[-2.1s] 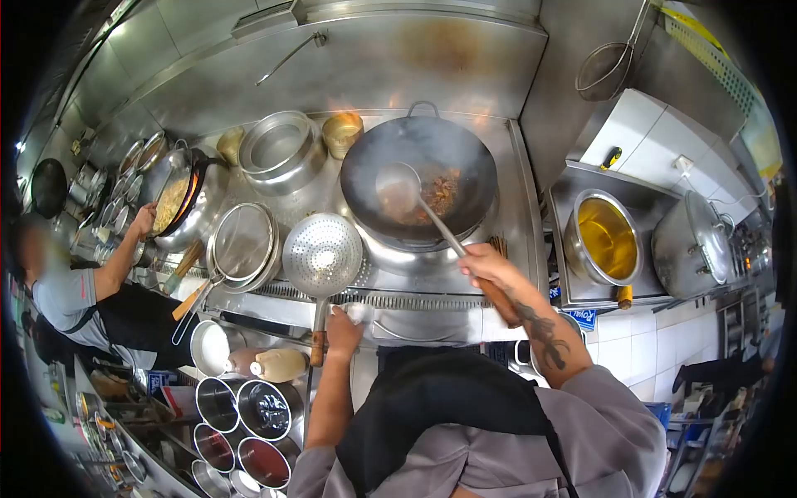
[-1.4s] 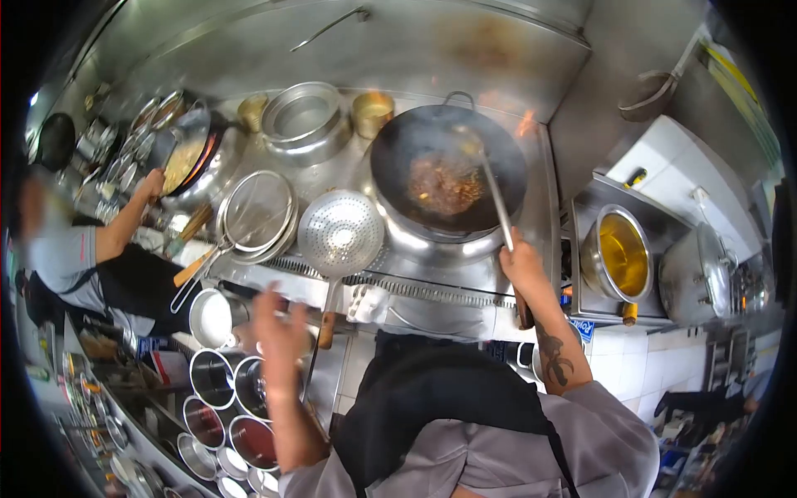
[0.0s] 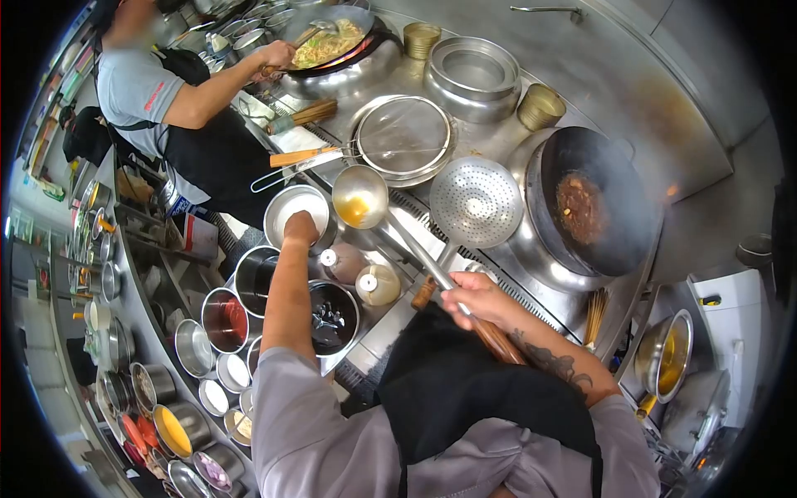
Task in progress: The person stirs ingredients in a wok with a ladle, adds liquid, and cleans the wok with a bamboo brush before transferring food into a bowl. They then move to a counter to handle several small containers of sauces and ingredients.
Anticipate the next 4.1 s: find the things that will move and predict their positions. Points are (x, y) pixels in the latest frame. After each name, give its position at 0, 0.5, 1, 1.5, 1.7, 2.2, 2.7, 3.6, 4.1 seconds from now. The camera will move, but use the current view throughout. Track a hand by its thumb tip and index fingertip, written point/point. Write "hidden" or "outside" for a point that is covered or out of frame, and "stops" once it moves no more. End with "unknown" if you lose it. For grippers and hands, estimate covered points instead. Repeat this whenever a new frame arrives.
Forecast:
black wok: (593, 202) (593, 202) (593, 202) (593, 202) (593, 202) (593, 202) (593, 202) (595, 227) (597, 223)
long steel ladle with wooden handle: (413, 247) (440, 264) (615, 259) (631, 265) (617, 257) (620, 259) (620, 272) (637, 286) (648, 288)
folded white cloth: (481, 270) (481, 270) (481, 270) (486, 282) (490, 277) (572, 272) (574, 255) (597, 287) (590, 284)
left hand: (311, 230)/(308, 227) (352, 203)/(352, 201) (460, 239)/(456, 232) (475, 297)/(477, 262) (490, 286)/(486, 273) (574, 243)/(579, 259) (586, 243)/(582, 246) (605, 278)/(607, 281) (601, 274)/(602, 277)
right hand: (445, 294)/(442, 296) (474, 301)/(459, 298) (614, 309)/(607, 298) (617, 285)/(616, 286) (612, 289)/(611, 292) (613, 294)/(610, 294) (613, 320)/(617, 307) (645, 341)/(647, 318) (659, 341)/(659, 320)

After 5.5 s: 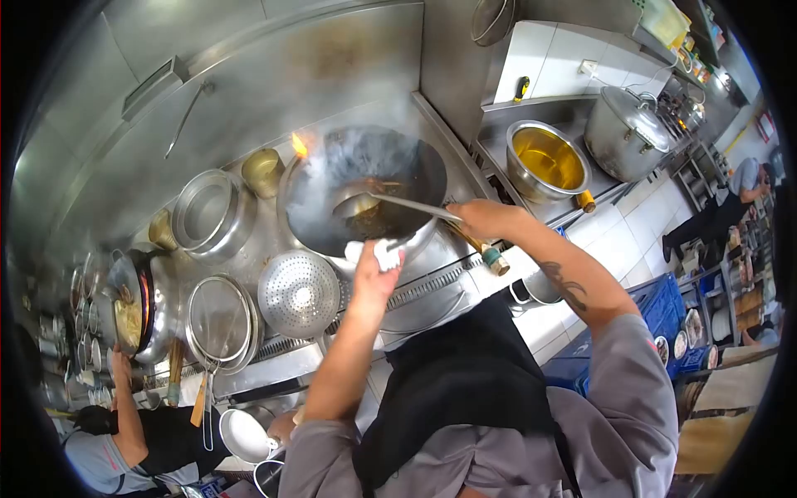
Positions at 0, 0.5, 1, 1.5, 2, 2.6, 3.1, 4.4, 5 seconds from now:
black wok: (366, 193) (355, 181) (365, 186) (430, 184) (545, 189) (622, 280) (637, 318) (651, 296) (651, 288)
long steel ladle with wooden handle: (413, 205) (415, 186) (448, 187) (497, 226) (582, 264) (634, 368) (620, 345) (616, 345) (623, 345)
folded white cloth: (375, 255) (363, 248) (370, 265) (409, 288) (474, 250) (538, 263) (569, 280) (585, 277) (584, 276)
left hand: (377, 236)/(380, 239) (366, 236)/(368, 237) (372, 251)/(375, 253) (416, 279)/(418, 277) (483, 248)/(487, 253) (545, 264)/(545, 272) (574, 287)/(572, 292) (590, 287)/(589, 289) (589, 284)/(588, 288)
right hand: (466, 229)/(452, 216) (477, 221)/(469, 202) (492, 242)/(492, 219) (528, 294)/(532, 274) (560, 340)/(573, 325) (568, 407)/(587, 406) (586, 358)/(586, 362) (576, 354)/(581, 361) (570, 360)/(582, 370)

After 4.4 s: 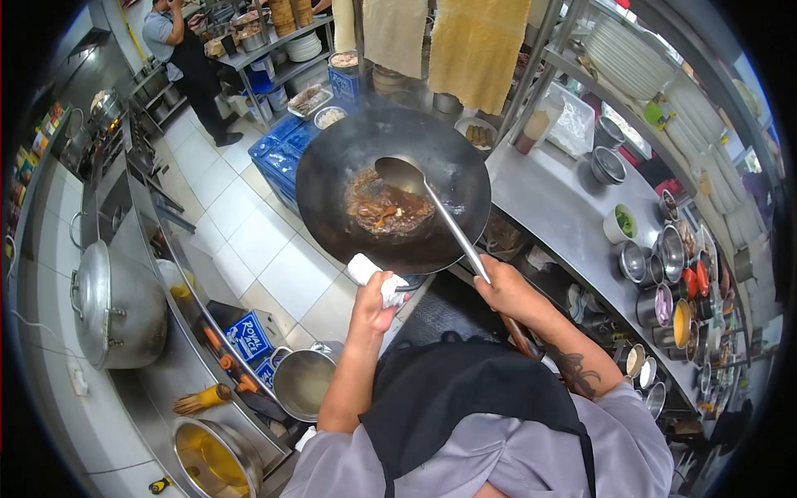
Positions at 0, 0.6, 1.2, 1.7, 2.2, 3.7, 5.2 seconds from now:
black wok: (392, 192) (385, 192) (383, 193) (373, 183) (375, 204) (515, 202) (512, 215)
long steel ladle with wooden handle: (453, 229) (465, 229) (427, 246) (458, 223) (411, 254) (655, 261) (651, 264)
folded white cloth: (377, 279) (375, 280) (373, 279) (369, 272) (371, 283) (466, 292) (467, 308)
left hand: (388, 271)/(389, 270) (383, 272)/(387, 271) (382, 270)/(385, 269) (376, 263)/(379, 262) (380, 276)/(381, 274) (474, 281)/(473, 277) (472, 295)/(474, 295)
right hand: (479, 277)/(478, 265) (502, 291)/(501, 271) (486, 320)/(486, 298) (490, 280)/(493, 264) (441, 301)/(442, 306) (669, 302)/(654, 291) (644, 292)/(644, 286)

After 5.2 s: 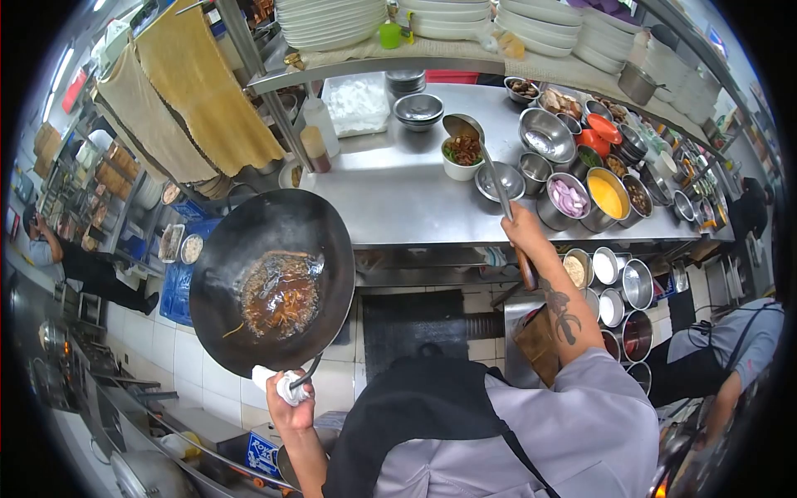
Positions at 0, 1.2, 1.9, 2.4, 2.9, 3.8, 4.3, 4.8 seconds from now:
black wok: (271, 284) (256, 294) (240, 313) (256, 316) (262, 302) (269, 298) stops
long steel ladle with wooden handle: (496, 184) (332, 277) (271, 363) (282, 355) (450, 200) (499, 178) (499, 176) (503, 161)
right hand: (506, 219)/(505, 211) (394, 325)/(380, 307) (306, 393)/(308, 392) (326, 364)/(317, 372) (477, 239)/(466, 235) (505, 210)/(503, 212) (505, 211)/(502, 203) (516, 212)/(520, 191)

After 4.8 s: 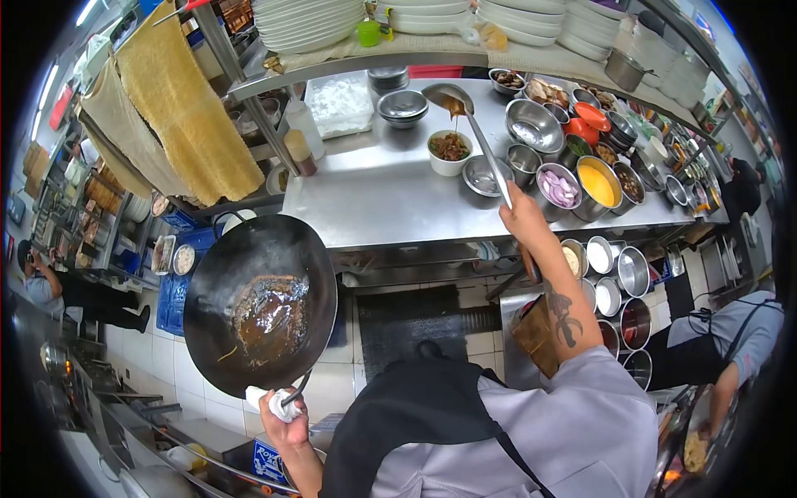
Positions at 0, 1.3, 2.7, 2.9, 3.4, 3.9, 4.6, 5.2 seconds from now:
black wok: (260, 306) (271, 294) (277, 271) (279, 257) (278, 274) (276, 281) (275, 290) (260, 325)
long steel ladle with wooden handle: (488, 156) (407, 233) (452, 224) (492, 178) (493, 166) (503, 169) (511, 166) (496, 186)
folded white cloth: (274, 402) (281, 389) (287, 380) (290, 369) (297, 380) (303, 389) (304, 398) (290, 428)
left hand: (268, 390)/(272, 386) (279, 378)/(286, 379) (282, 369)/(286, 366) (284, 356)/(288, 353) (290, 366)/(292, 362) (295, 377)/(299, 369) (293, 385)/(297, 380) (281, 417)/(283, 412)
right hand: (504, 208)/(507, 186) (454, 287)/(435, 274) (512, 261)/(481, 257) (514, 217)/(498, 209) (501, 203)/(497, 194) (515, 206)/(516, 186) (530, 217)/(531, 190) (497, 212)/(492, 208)

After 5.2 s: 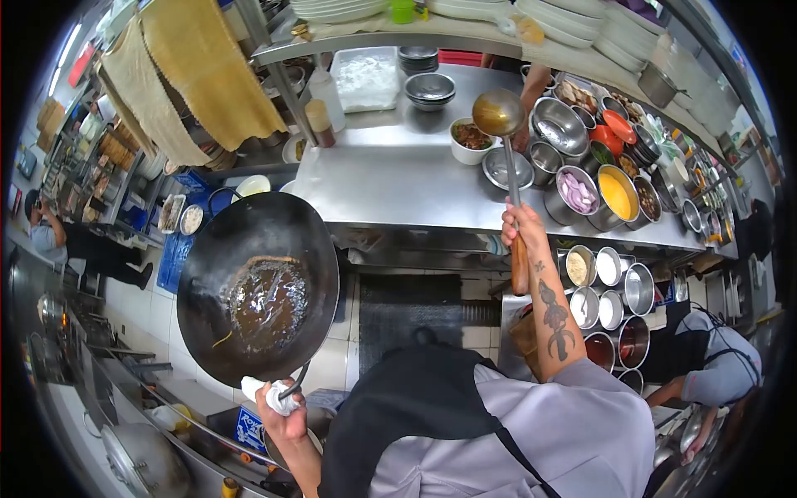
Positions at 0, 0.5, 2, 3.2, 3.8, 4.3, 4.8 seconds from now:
black wok: (258, 289) (248, 313) outside outside stops
long steel ladle with wooden handle: (512, 178) (383, 198) (297, 494) outside outside outside outside
folded white cloth: (271, 395) (279, 408) (380, 477) (426, 436) (455, 429) (444, 435) (443, 444)
left hand: (264, 383)/(267, 378) (277, 395)/(283, 392) (376, 483)/(376, 482) (416, 422)/(443, 435) (425, 422)/(448, 437) (424, 418)/(451, 437) (451, 490)/(464, 491)
right hand: (509, 205)/(505, 200) (436, 266)/(419, 248) (296, 419)/(294, 428) outside outside outside outside

